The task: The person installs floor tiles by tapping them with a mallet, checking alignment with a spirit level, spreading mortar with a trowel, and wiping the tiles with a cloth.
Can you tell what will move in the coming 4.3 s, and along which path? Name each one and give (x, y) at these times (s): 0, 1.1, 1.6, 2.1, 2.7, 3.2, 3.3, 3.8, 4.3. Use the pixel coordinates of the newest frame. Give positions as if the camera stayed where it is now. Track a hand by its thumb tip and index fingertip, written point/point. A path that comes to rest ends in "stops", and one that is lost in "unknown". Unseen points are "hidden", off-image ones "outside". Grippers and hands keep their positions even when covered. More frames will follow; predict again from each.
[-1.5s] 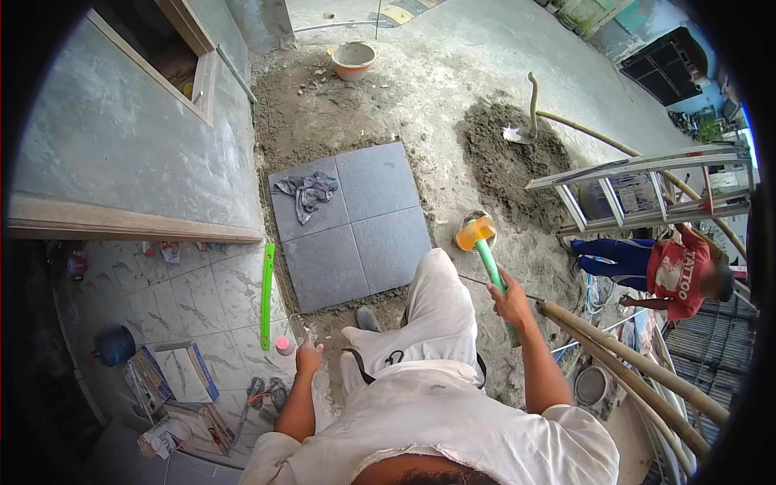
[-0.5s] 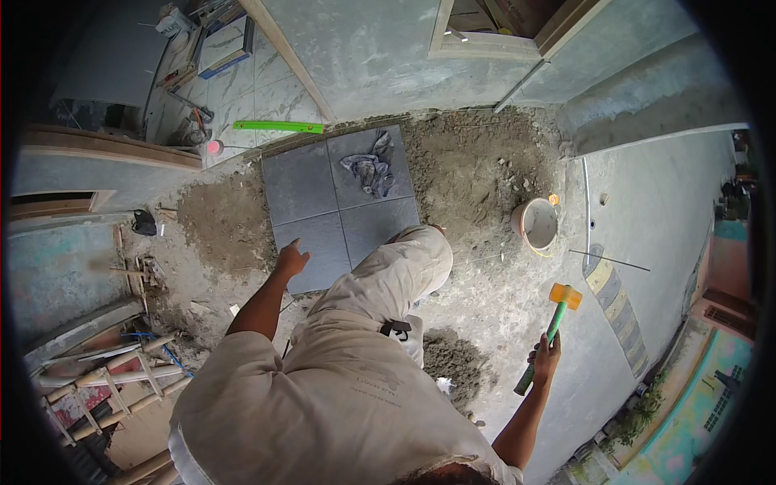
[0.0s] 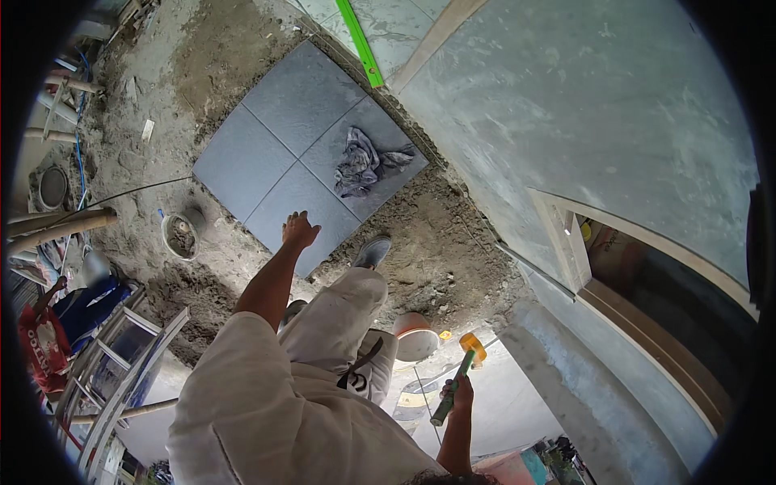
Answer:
rubber mallet with amber head and green handle: (463, 369) (424, 197) (425, 196) (424, 194) (432, 161) (358, 178) (344, 186) (333, 193) (321, 199)
right hand: (461, 372)/(457, 375) (428, 195)/(422, 199) (427, 196)/(422, 201) (428, 196)/(421, 200) (430, 176)/(441, 166) (370, 191)/(367, 173) (360, 195)/(351, 180) (353, 189)/(335, 187) (340, 196)/(323, 193)

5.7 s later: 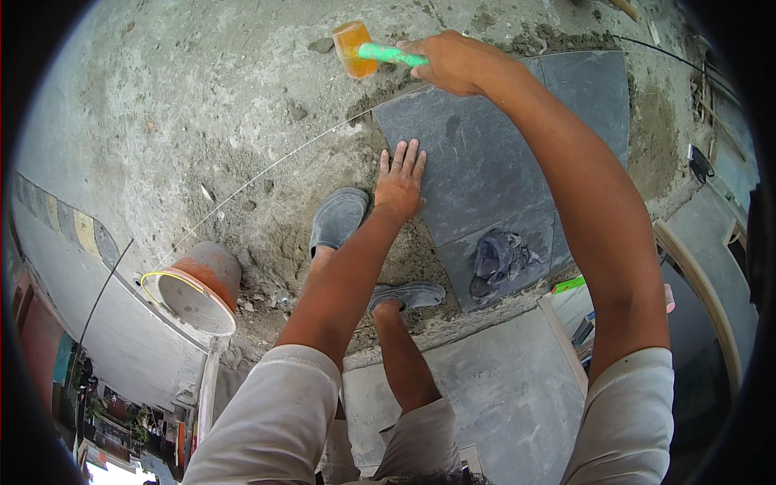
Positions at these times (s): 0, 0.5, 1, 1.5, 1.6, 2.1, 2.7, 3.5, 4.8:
rubber mallet with amber head and green handle: (390, 55) (483, 222) (483, 317) (517, 267) (519, 250) (518, 213) (528, 232) (542, 209) (499, 304)
left hand: (424, 198)/(425, 152) (404, 173)/(427, 129) (414, 180)/(457, 137) (528, 187)/(553, 165) (531, 184)/(554, 162) (541, 165)/(561, 151) (543, 155)/(562, 143) unknown
right hand: (423, 73)/(412, 51) (466, 251)/(487, 234) (477, 314)/(473, 313) (507, 277)/(510, 267) (508, 262)/(511, 251) (508, 220)/(512, 214) (514, 238)/(521, 235) (535, 209)/(537, 208) (478, 311)/(496, 313)

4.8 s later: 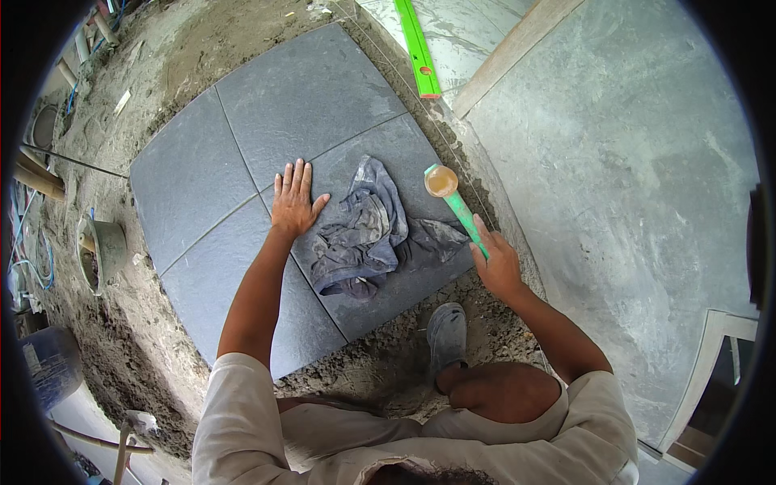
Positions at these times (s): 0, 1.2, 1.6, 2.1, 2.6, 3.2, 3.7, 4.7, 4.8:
rubber mallet with amber head and green handle: (462, 211) (390, 152) (322, 98) (318, 93) (273, 154) (278, 177) (280, 177) (258, 163) (256, 163)
left hand: (327, 196)/(305, 164) (293, 227)/(265, 206) (329, 276)/(303, 250) (297, 231)/(262, 214) (277, 213)/(222, 202) (277, 214)/(223, 204) (277, 212)/(223, 202) (204, 229)/(173, 247) (204, 229)/(173, 248)
right hand: (474, 248)/(476, 216) (413, 181)/(405, 151) (343, 110)/(327, 94) (351, 130)/(351, 98) (308, 163)/(313, 156) (307, 187)/(318, 181) (304, 182)/(320, 179) (294, 183)/(299, 174) (294, 186)/(298, 176)

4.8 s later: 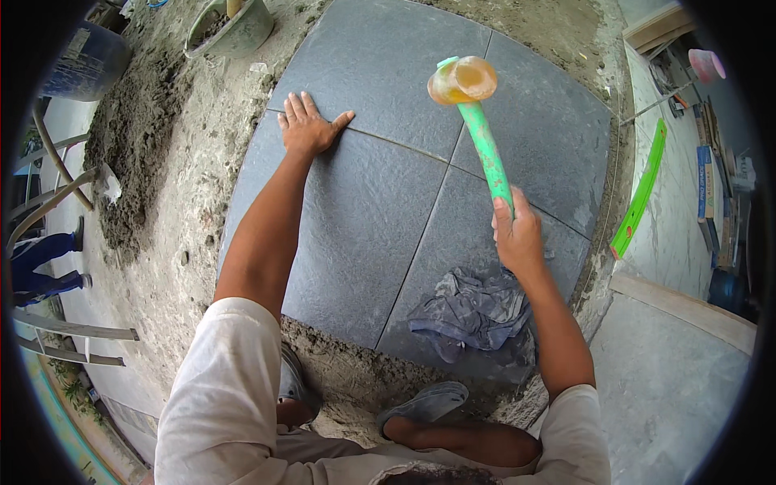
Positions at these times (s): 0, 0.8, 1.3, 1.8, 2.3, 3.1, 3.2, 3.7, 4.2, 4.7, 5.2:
rubber mallet with amber head and green handle: (484, 143) (500, 167) (573, 217) (552, 216) (540, 201) (569, 212) (573, 218) (572, 260) (594, 285) (596, 302) (588, 291)
crumpled grey cloth: (473, 313) (473, 313) (473, 313) (473, 313) (473, 313) (473, 313) (473, 313) (473, 313) (473, 313) (473, 313) (392, 242)
left hand: (355, 117)/(306, 95) (348, 112)/(307, 96) (454, 175)/(435, 134) (462, 187)/(445, 136) (461, 200)/(452, 147) unknown
right hand: (495, 203)/(497, 194) (509, 216)/(508, 216) (560, 261)/(552, 264) (543, 258)/(538, 256) (531, 243)/(526, 245) (553, 248)/(546, 249) (555, 252)/(548, 253) (552, 295)/(550, 294) (566, 321)/(564, 319) (568, 330)/(560, 333) (564, 316)/(556, 316)

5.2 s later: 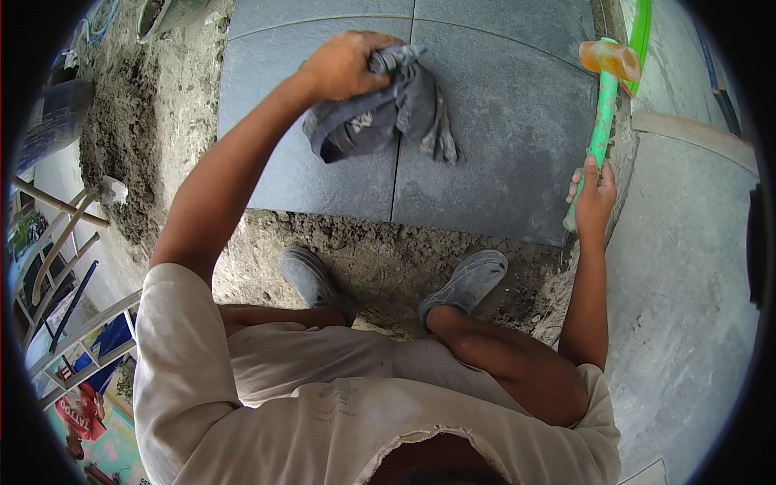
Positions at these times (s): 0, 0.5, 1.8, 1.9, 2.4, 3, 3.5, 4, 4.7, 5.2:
rubber mallet with amber head and green handle: (604, 115) (553, 103) (618, 120) (616, 117) (565, 71) (465, 39) stops
crumpled grey cloth: (378, 109) (330, 24) stops
bright green spirit level: (640, 30) (640, 30) (640, 30) (640, 30) (640, 30) (648, 32) (624, 77) (593, 98) (596, 98) (594, 112)
left hand: (387, 82)/(401, 52) (410, 185)/(415, 128) (536, 299)/(551, 282) (546, 269)/(561, 245) (487, 173)/(495, 134) (395, 120)/(376, 82) (400, 120)/(380, 82) (403, 118)/(383, 81) (396, 118)/(383, 80) (390, 122)/(387, 89)
right hand: (588, 154)/(580, 158) (549, 149)/(546, 154) (605, 155)/(606, 153) (597, 157)/(601, 153) (549, 109)/(562, 104) (621, 63)/(646, 78) (584, 158)/(581, 156) (573, 186)/(576, 184) (564, 194)/(571, 198) (555, 210)/(563, 213)

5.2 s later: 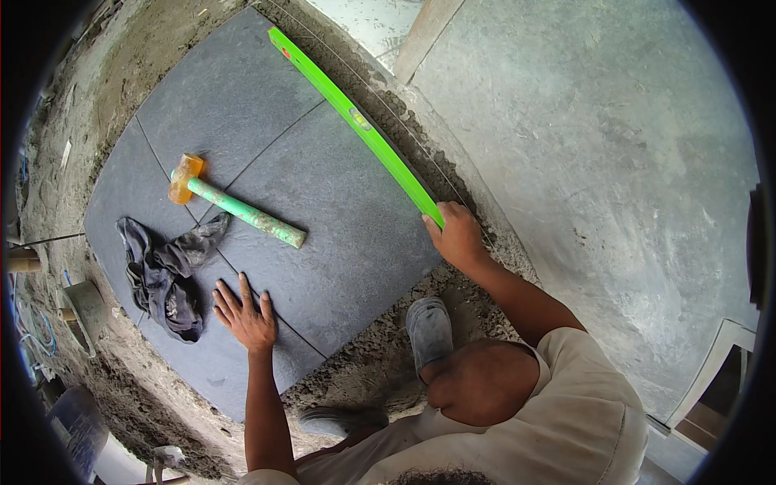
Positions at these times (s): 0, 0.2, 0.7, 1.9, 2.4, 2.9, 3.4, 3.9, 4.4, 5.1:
bright green spirit level: (360, 121) (362, 124) (363, 132) (375, 146) (375, 145) (385, 143) (396, 136) (386, 142) (379, 145) (377, 145)
right hand: (428, 219)/(439, 211) (429, 224)/(441, 216) (432, 231)/(445, 219) (444, 248)/(453, 240) (443, 248)/(453, 240) (446, 247)/(456, 240) (452, 243)/(461, 237) (447, 246)/(458, 239) stops

